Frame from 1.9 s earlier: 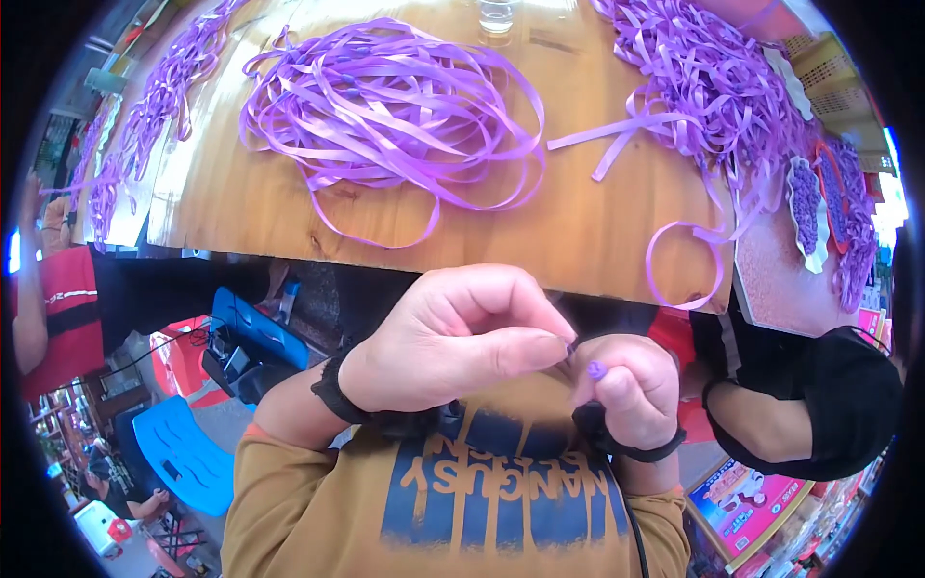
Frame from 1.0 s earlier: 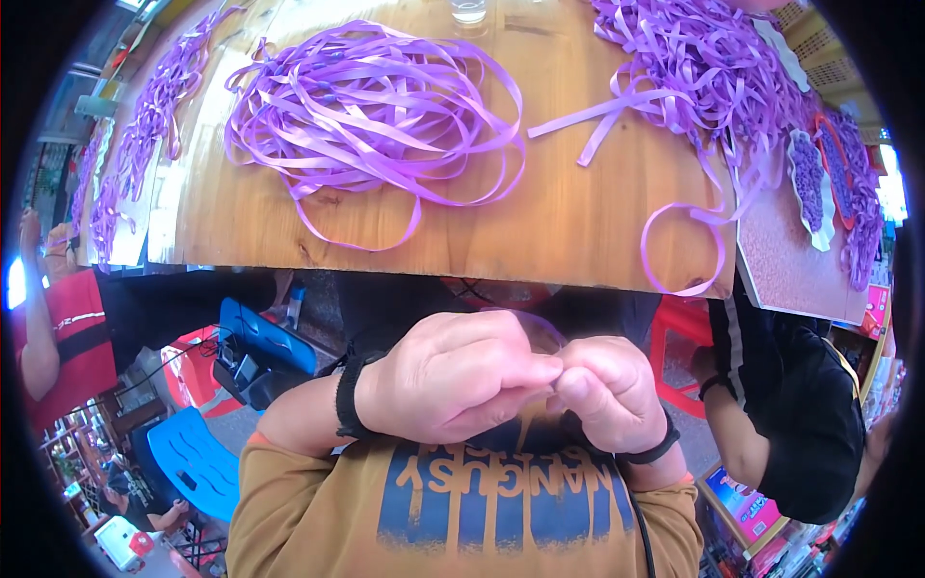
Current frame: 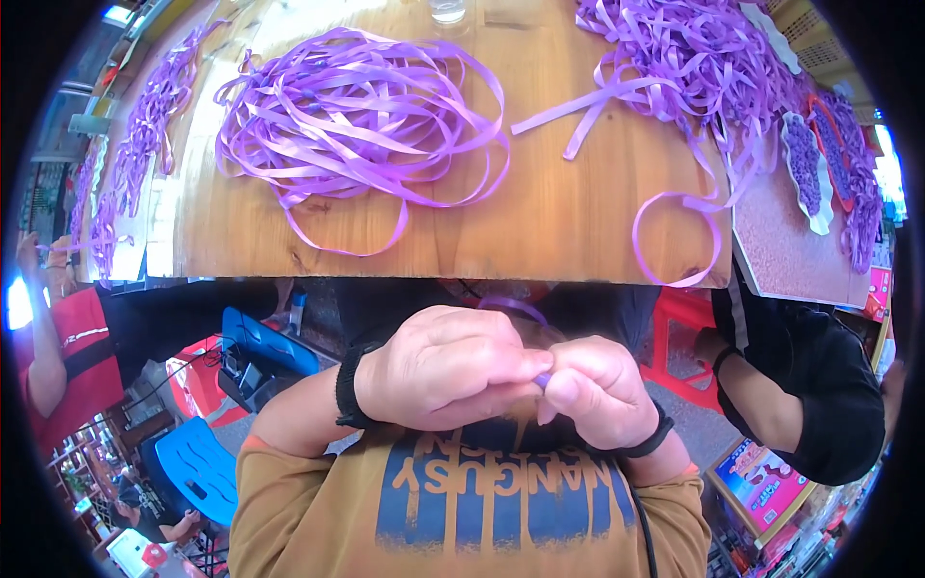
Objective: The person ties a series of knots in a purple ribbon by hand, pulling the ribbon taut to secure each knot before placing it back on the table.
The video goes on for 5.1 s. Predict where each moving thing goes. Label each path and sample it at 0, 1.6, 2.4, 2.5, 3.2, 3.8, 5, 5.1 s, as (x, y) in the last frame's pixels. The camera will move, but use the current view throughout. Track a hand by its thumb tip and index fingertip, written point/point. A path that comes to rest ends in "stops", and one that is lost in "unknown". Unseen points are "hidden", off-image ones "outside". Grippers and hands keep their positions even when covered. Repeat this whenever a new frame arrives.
purple ribbon with beads: hidden (623, 363) (499, 299) (487, 289) (452, 286) (381, 287) (441, 307) (448, 302)
purple satin ribbon: hidden hidden (699, 196) (700, 200) (683, 224) (737, 191) (704, 206) (704, 206)
left hand: (527, 392)/(537, 364) (584, 413)/(590, 396) (237, 376)/(245, 343) (224, 360)/(239, 334) (179, 287)/(193, 289) (185, 361)/(203, 343) (450, 7)/outside (451, 11)/(427, 8)
right hand: (554, 381)/(542, 409) (606, 403)/(619, 303) (635, 282)/(630, 253) (645, 280)/(640, 249) (699, 277)/(687, 255) (794, 163)/(803, 120) (662, 357)/(649, 340) (671, 365)/(659, 335)

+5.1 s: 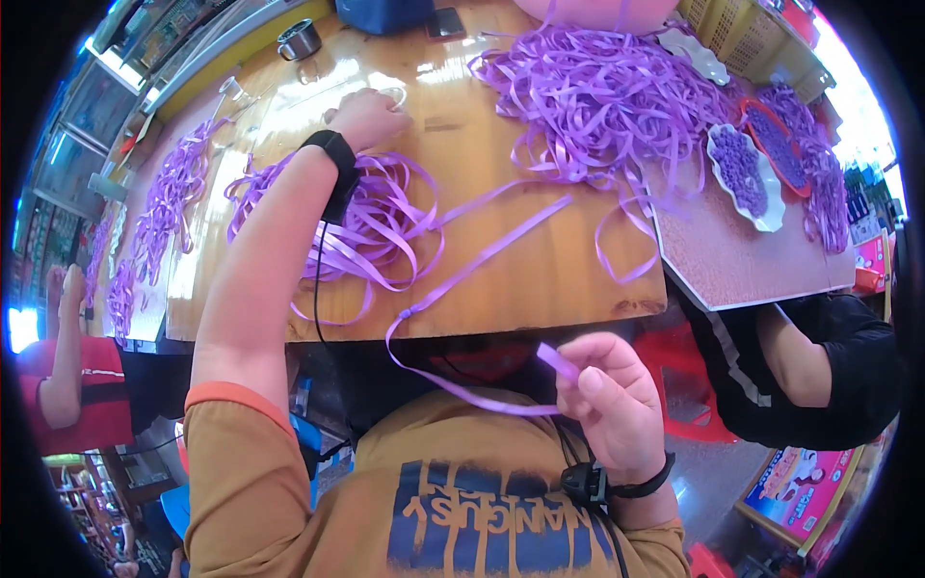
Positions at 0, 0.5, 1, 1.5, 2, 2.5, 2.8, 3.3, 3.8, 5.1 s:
purple ribbon with beads: (390, 340) (403, 325) (394, 319) (375, 332) (386, 334) stops
left hand: (405, 114)/(388, 112) (437, 264)/(449, 257) (455, 394)/(461, 382) (424, 386)/(438, 386) (448, 391)/(452, 390) (457, 403)/(456, 395) (446, 386)/(461, 395) (458, 411)/(460, 398) (457, 407)/(459, 396) (436, 393)/(439, 389)
right hand: (586, 376)/(574, 354) (556, 381)/(552, 341) (486, 402)/(486, 375) (452, 401)/(450, 390) (464, 392)/(454, 371) (476, 402)/(464, 382) (477, 408)/(458, 388) (476, 408)/(465, 394) (491, 396)/(480, 388) (472, 407)/(474, 400)

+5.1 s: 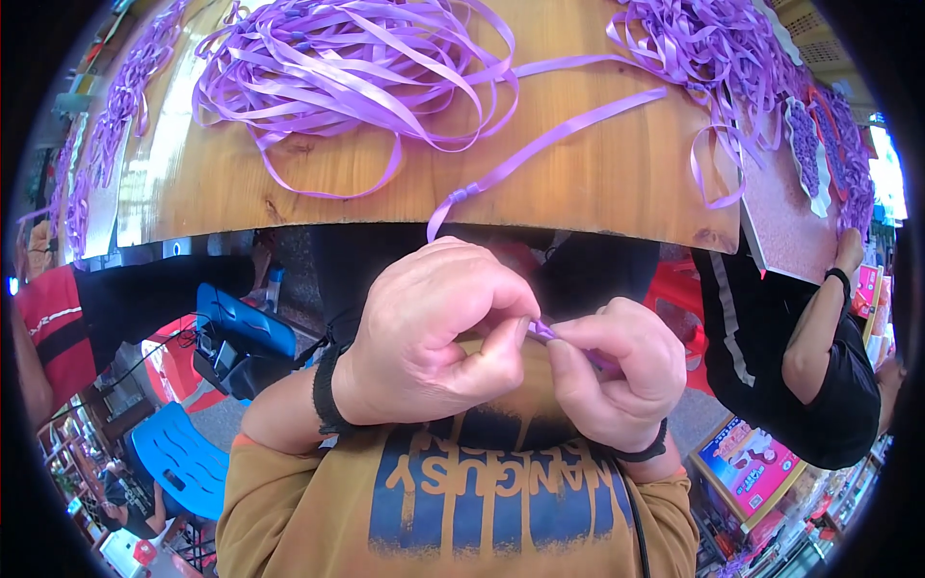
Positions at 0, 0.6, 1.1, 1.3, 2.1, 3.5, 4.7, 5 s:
purple ribbon with beads: (435, 225) (441, 208) (431, 246) (428, 262) (565, 368) (582, 354) (495, 289) (505, 343)
left hand: (500, 316)/(516, 313) (496, 337)/(511, 322) (548, 397)/(579, 340) (509, 406)/(545, 365) (547, 348)/(599, 301) (538, 366)/(548, 360) (443, 361)/(453, 347) (499, 362)/(505, 346)
right hand: (550, 340)/(564, 333) (535, 343)/(541, 348) (559, 366)/(568, 360) (650, 336)/(658, 340) (590, 349)/(598, 347) (712, 315)/(684, 315) (663, 310)/(671, 260) (529, 364)/(509, 285)

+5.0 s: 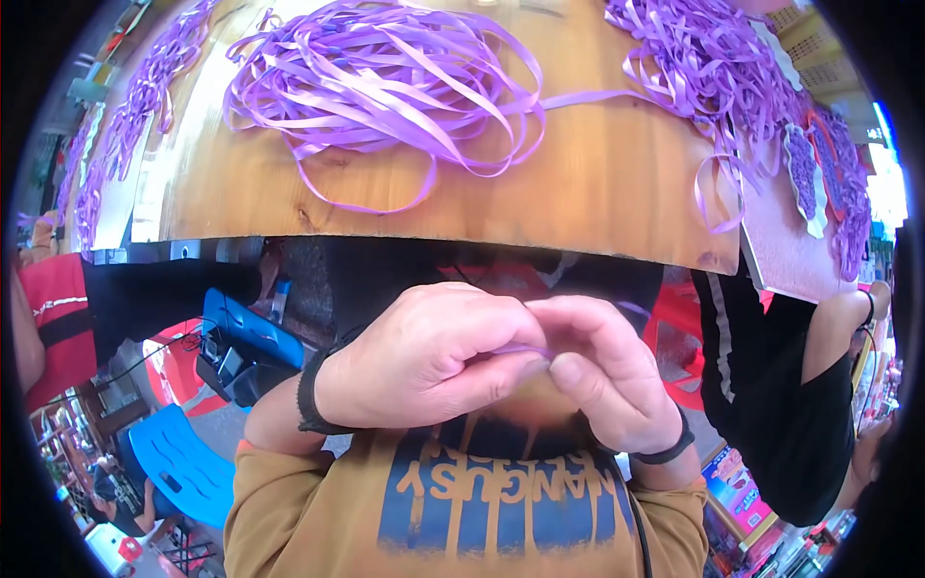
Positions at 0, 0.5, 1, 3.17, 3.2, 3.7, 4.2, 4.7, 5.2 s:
purple ribbon with beads: (532, 351) (527, 333) (524, 340) (562, 346) (563, 347) (555, 350) (555, 347) (553, 350) (548, 362)
left hand: (526, 369)/(532, 354) (500, 337)/(514, 311) (503, 353)/(497, 359) (540, 354)/(551, 343) (542, 350)/(552, 341) (546, 344)/(544, 336) (527, 347)/(529, 340) (511, 349)/(548, 327) (488, 352)/(520, 326)
right hand: (553, 371)/(537, 299) (547, 341)/(558, 325) (542, 337)/(546, 317) (568, 341)/(575, 324) (570, 341)/(577, 323) (568, 351)/(572, 332) (559, 354)/(572, 342) (562, 356)/(569, 349) (564, 381)/(574, 374)

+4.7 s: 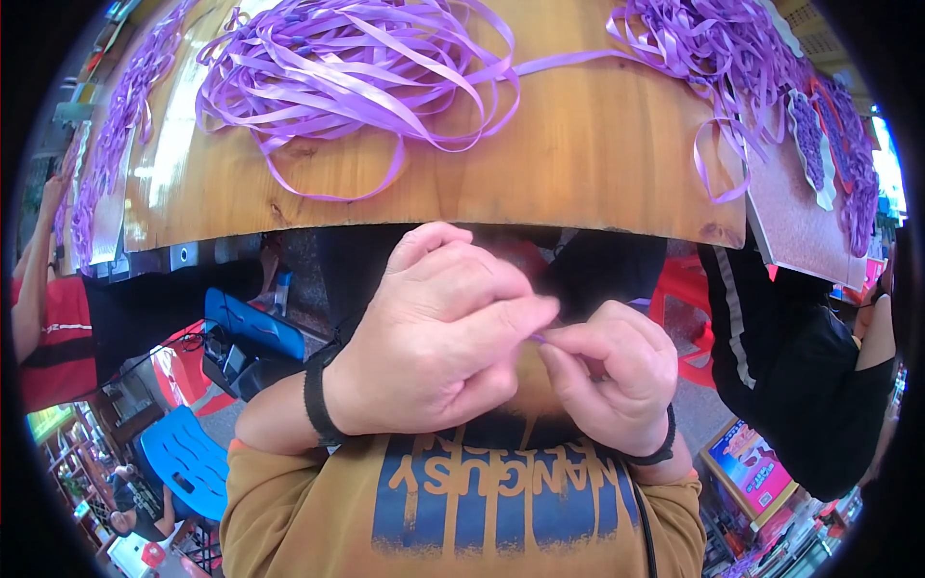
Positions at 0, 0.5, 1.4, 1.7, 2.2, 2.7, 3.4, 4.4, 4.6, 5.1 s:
purple ribbon with beads: (539, 338) (533, 352) (535, 359) (511, 345) (432, 300) (572, 352) (502, 259) (448, 256) (450, 267) (452, 271)
left hand: (494, 338)/(532, 313) (468, 342)/(501, 313) (485, 359)/(510, 338) (462, 341)/(469, 326) (250, 231)/(270, 227) (547, 367)/(567, 330) (289, 258)/(299, 263) (149, 254)/(153, 242) (143, 254)/(144, 250) (144, 248)/(141, 233)
right hand: (550, 344)/(557, 337) (553, 371)/(562, 366) (539, 361)/(559, 365) (531, 368)/(531, 353) (596, 350)/(591, 328) (575, 366)/(572, 346) (755, 276)/(735, 276) (811, 283)/(802, 304) (811, 286)/(804, 302) (814, 296)/(805, 298)

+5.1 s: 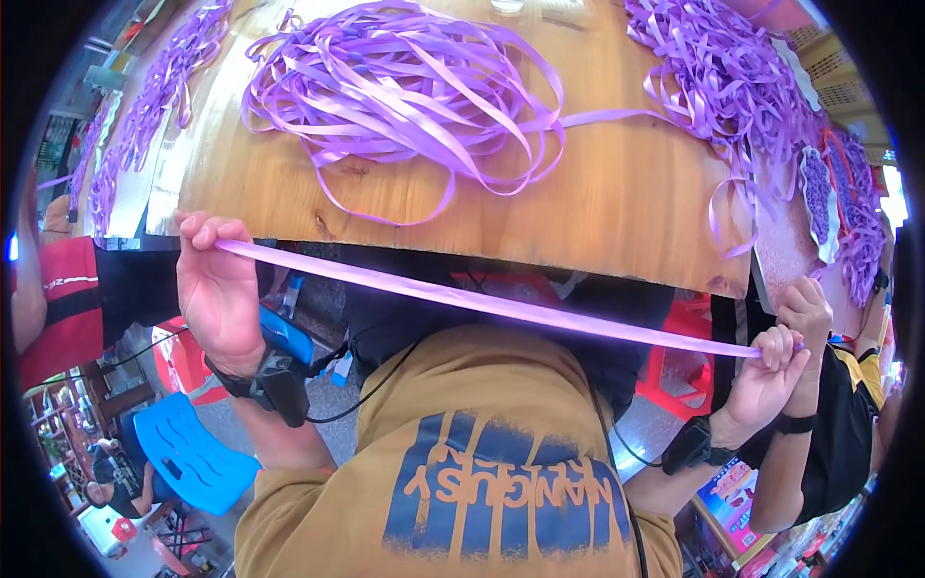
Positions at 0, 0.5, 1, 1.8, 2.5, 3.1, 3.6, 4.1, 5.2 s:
purple ribbon with beads: (499, 306) (509, 301) (499, 329) (581, 389) (575, 374) (564, 370) (566, 380) (569, 396) (562, 360)
left hand: (181, 234)/(180, 219) (182, 244)/(181, 237) (178, 246)/(180, 230) (561, 385)/(568, 366) (561, 369)/(569, 343) (552, 383)/(552, 357) (555, 391)/(558, 369) (556, 402)/(565, 384) (538, 356)/(562, 344)
right hand: (808, 348)/(799, 349) (801, 347)/(800, 339) (811, 360)/(806, 363) (601, 384)/(559, 399) (587, 372)/(562, 384) (599, 370)/(560, 375) (580, 387)/(571, 381) (565, 397)/(575, 394) (589, 361)/(560, 376)

